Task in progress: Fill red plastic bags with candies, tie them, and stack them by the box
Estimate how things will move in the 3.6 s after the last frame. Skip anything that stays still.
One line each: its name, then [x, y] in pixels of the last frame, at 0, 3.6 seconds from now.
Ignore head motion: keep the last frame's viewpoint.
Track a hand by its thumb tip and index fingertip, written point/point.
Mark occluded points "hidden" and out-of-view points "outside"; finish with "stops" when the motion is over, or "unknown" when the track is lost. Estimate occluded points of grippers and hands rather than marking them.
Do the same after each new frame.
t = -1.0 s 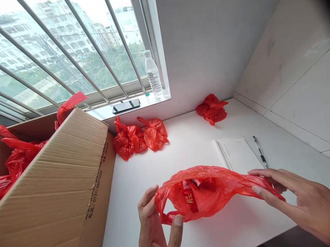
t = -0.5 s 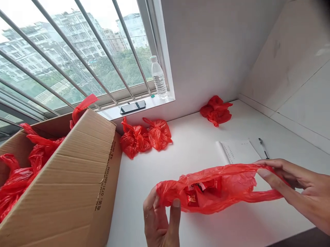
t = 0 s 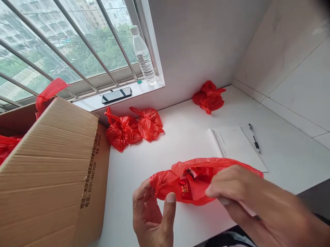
red plastic bag with candies: [196, 181] [202, 186]
left hand: [169, 193]/[153, 182] [176, 191]/[173, 217]

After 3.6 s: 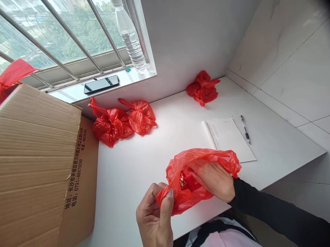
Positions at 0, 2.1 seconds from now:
red plastic bag with candies: [195, 178] [212, 200]
left hand: [168, 187]/[165, 213] [223, 198]/[204, 192]
right hand: [195, 169]/[188, 167] [216, 202]/[197, 186]

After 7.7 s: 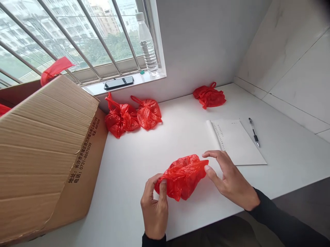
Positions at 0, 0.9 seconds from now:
red plastic bag with candies: [181, 177] [186, 182]
right hand: [206, 166]/[202, 160] [213, 166]/[210, 167]

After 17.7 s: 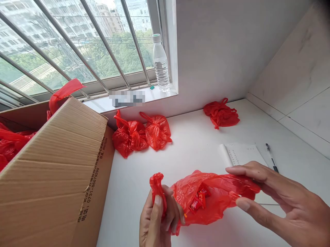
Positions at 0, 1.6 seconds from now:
red plastic bag with candies: [204, 198] [199, 208]
right hand: [237, 196]/[229, 174] [225, 216]/[209, 197]

